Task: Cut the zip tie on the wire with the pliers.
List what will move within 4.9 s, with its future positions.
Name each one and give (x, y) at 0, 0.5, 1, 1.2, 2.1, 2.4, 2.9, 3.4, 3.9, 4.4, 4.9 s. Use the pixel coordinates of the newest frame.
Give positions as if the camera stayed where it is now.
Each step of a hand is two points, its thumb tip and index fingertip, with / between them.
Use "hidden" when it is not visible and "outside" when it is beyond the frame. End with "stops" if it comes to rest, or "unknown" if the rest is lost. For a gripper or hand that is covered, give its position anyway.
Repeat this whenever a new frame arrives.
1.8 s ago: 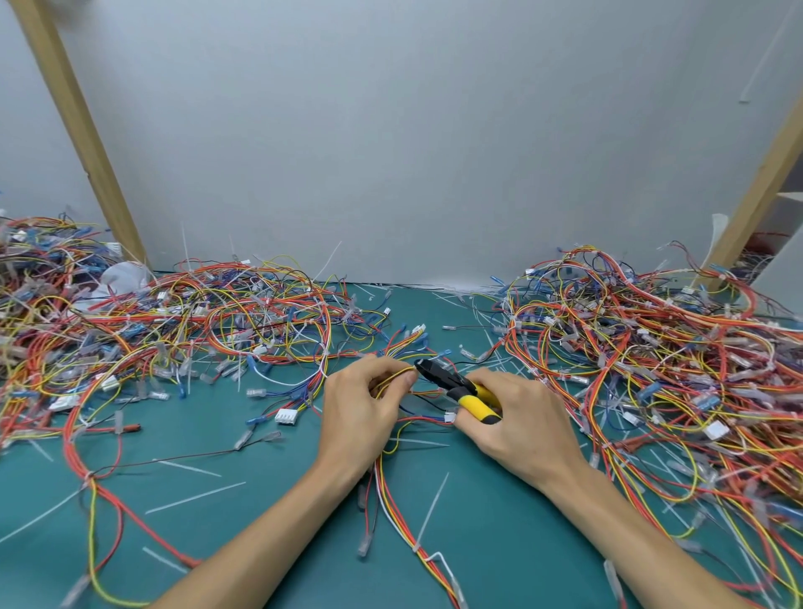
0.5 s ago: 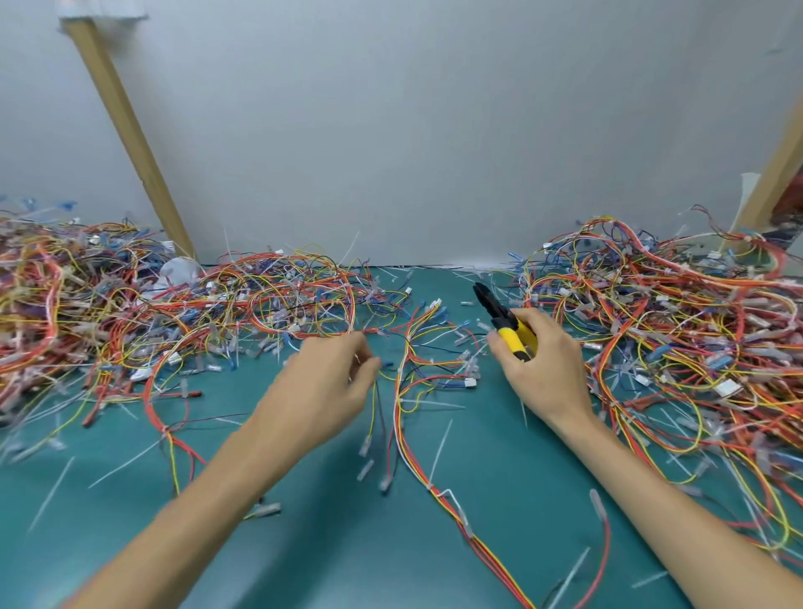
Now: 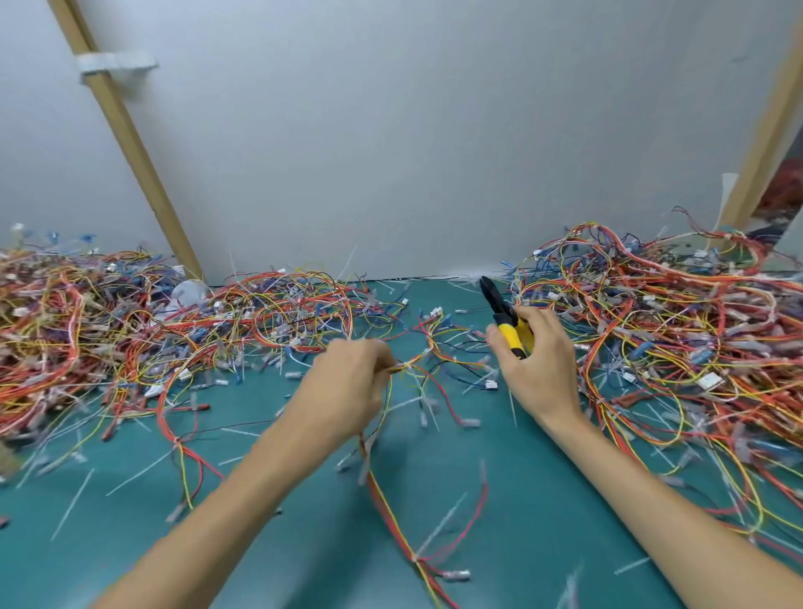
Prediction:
yellow and black pliers: (507, 324) (518, 315) (505, 319) (503, 322) (477, 377) (418, 392) (441, 372) stops
red and yellow wire harness: (366, 452) (351, 413) (382, 413) (381, 414) (360, 420) (358, 415) (357, 417) (363, 419) (366, 425) (365, 427) (362, 433)
left hand: (381, 370)/(394, 370) (404, 344)/(408, 350) (439, 376)/(415, 390) (435, 374)/(410, 394) (383, 353)/(397, 357) (384, 348)/(393, 355) (391, 349)/(397, 368) (396, 356)/(398, 371) (405, 362)/(404, 380) stops
right hand: (490, 328)/(506, 314) (501, 319)/(514, 311) (485, 326)/(497, 313) (483, 328)/(494, 318) (445, 369)/(461, 353) (417, 414)/(424, 384) (439, 391)/(456, 371) (442, 389)/(460, 371) (449, 396)/(459, 370) (449, 395)/(459, 365) (442, 394)/(456, 362)

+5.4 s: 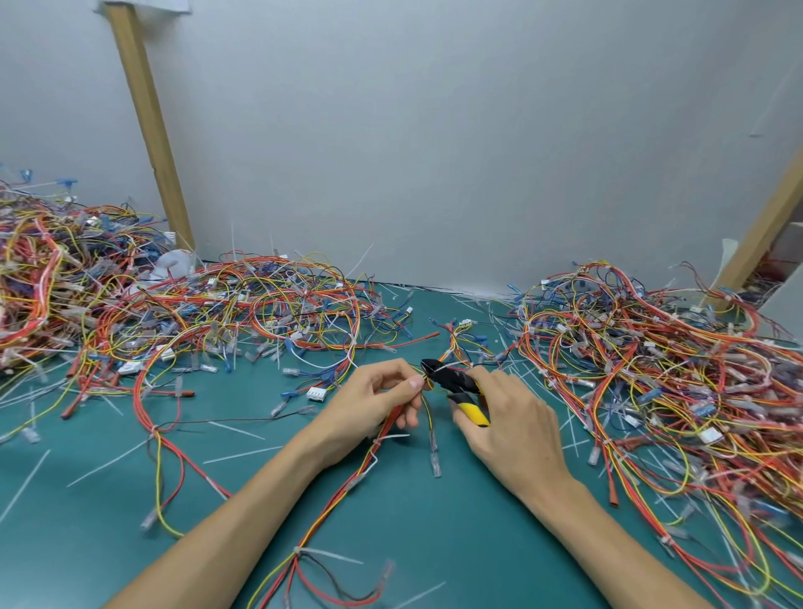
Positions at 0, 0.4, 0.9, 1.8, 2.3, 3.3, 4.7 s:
yellow and black pliers: (460, 390) (463, 392) (467, 397) stops
left hand: (423, 381)/(421, 398) (431, 389)/(427, 403) (433, 397)/(429, 410) (429, 398)/(429, 411) (428, 396)/(428, 411) (422, 391)/(428, 410) (419, 387)/(431, 414)
right hand: (452, 411)/(465, 387) (458, 412)/(475, 403) (459, 417)/(480, 400) (461, 415)/(485, 412) (459, 413)/(484, 411) (457, 417)/(488, 410) (466, 419)/(489, 416)

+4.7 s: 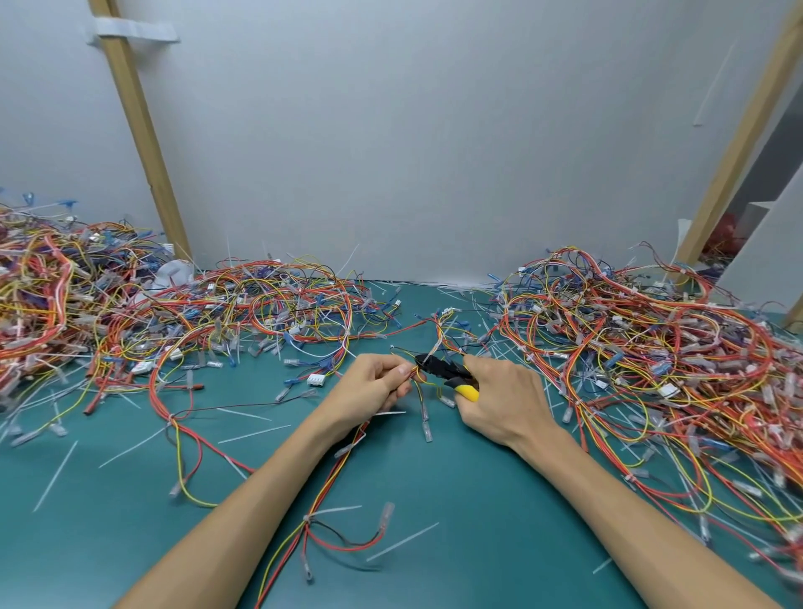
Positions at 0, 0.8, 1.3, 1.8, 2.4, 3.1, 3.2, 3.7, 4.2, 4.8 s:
yellow and black pliers: (454, 375) (454, 377) (455, 376) (455, 377) (455, 376) (470, 354) (476, 343) (508, 320) (519, 312) (523, 314)
red and yellow wire harness: (364, 428) (366, 426) (367, 424) (367, 425) (365, 428) (371, 426) (370, 426) (386, 425) (412, 392) (408, 402)
left hand: (407, 364)/(420, 385) (408, 365)/(414, 389) (408, 365)/(411, 389) (407, 365)/(411, 391) (408, 364)/(410, 390) (412, 360)/(426, 379) (416, 353)/(430, 379) (416, 387)/(433, 364) (419, 329)/(412, 317) (393, 366)/(375, 376)
right hand: (452, 391)/(472, 387) (454, 393)/(475, 387) (456, 392)/(476, 388) (454, 389)/(474, 387) (457, 392)/(477, 390) (467, 377)/(489, 362) (466, 372)/(495, 344) (472, 373)/(531, 302) (504, 333)/(517, 308) (505, 328)/(508, 322)

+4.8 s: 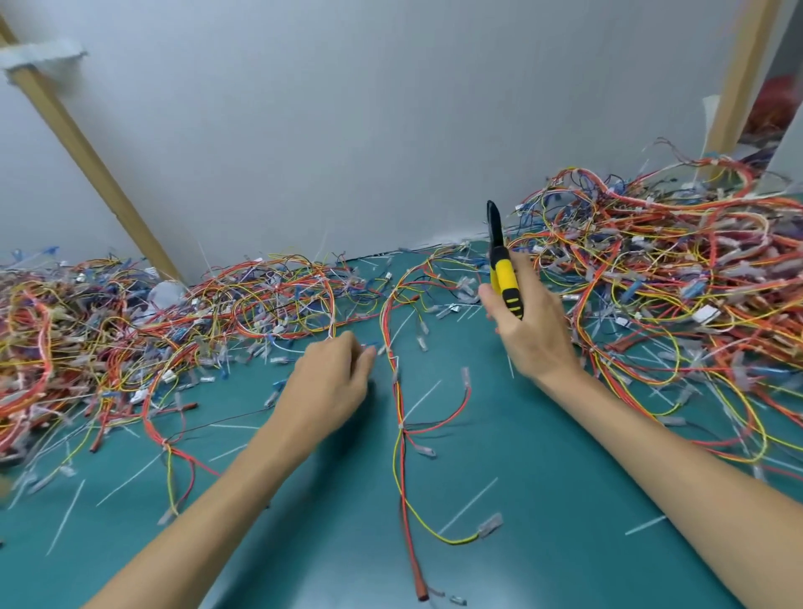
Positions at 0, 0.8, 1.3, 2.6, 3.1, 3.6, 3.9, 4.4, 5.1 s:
yellow and black pliers: (502, 261) (500, 265) (449, 314) (427, 341) stops
red and yellow wire harness: (397, 383) (386, 377) (369, 379) (378, 391) (376, 389) (376, 388) (375, 391) (376, 392) (381, 386)
left hand: (372, 348)/(356, 362) (390, 348)/(402, 334) (373, 339)/(378, 347) (391, 354)/(382, 360) (392, 354)/(383, 361) (390, 354)/(382, 359) (391, 354)/(381, 360) (390, 355)/(382, 360) (386, 347)/(397, 350)
right hand: (484, 282)/(488, 274) (489, 295)/(500, 274) (463, 345)/(458, 292) (443, 366)/(431, 322) (445, 364)/(435, 318) (445, 364)/(434, 317) (444, 365)/(434, 328) (442, 364)/(440, 341) (441, 360)/(444, 343)

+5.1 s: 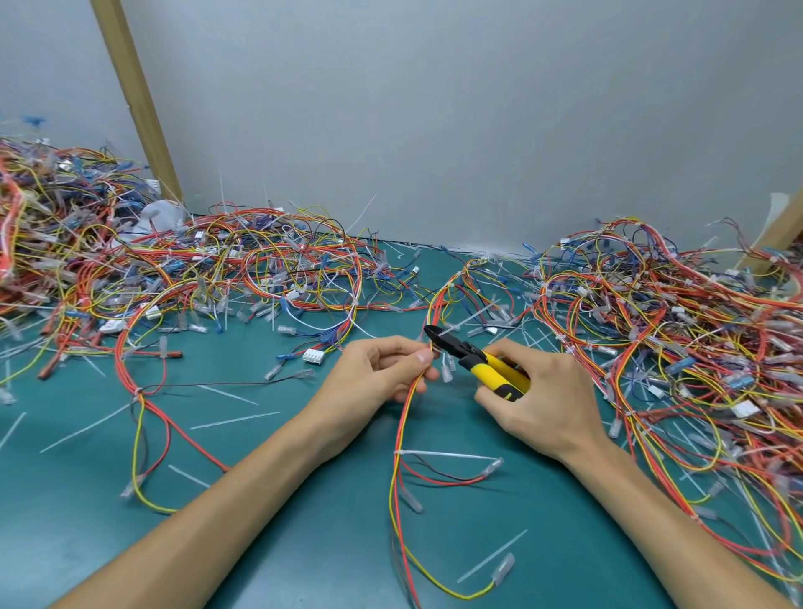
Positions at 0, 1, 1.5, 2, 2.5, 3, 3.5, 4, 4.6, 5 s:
right hand: (483, 386)/(486, 367) (484, 389)/(485, 366) (482, 391)/(476, 341) (480, 392)/(475, 358) (473, 395)/(477, 374) (473, 399)/(472, 369) (473, 394)/(476, 374) (472, 389)/(486, 381) (477, 385)/(484, 372) (478, 390)/(479, 363)

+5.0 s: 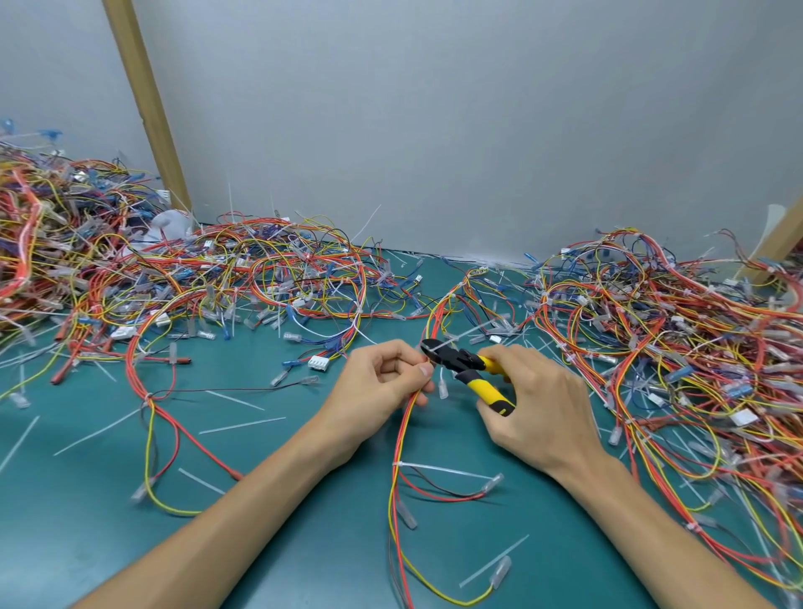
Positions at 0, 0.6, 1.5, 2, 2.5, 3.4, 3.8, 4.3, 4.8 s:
yellow and black pliers: (472, 369) (472, 369) (473, 372) (494, 345) (532, 326) (562, 320) (577, 316) (579, 335) (546, 344)
red and yellow wire harness: (410, 403) (409, 403) (410, 404) (411, 399) (416, 381) (441, 392) (534, 375) (432, 318) (436, 336)
left hand: (430, 369)/(428, 376) (429, 367)/(429, 373) (428, 369)/(430, 373) (426, 362)/(431, 368) (421, 341)/(412, 336) (468, 453)/(448, 431) (479, 394)/(516, 389) (404, 351)/(421, 362) (422, 364)/(455, 377)
right hand: (481, 396)/(481, 371) (483, 396)/(483, 370) (483, 393)/(491, 390) (501, 378)/(509, 362) (519, 359)/(535, 324) (530, 332)/(548, 325) (543, 325)/(554, 330) (554, 335)/(546, 352) (518, 349)/(520, 367)

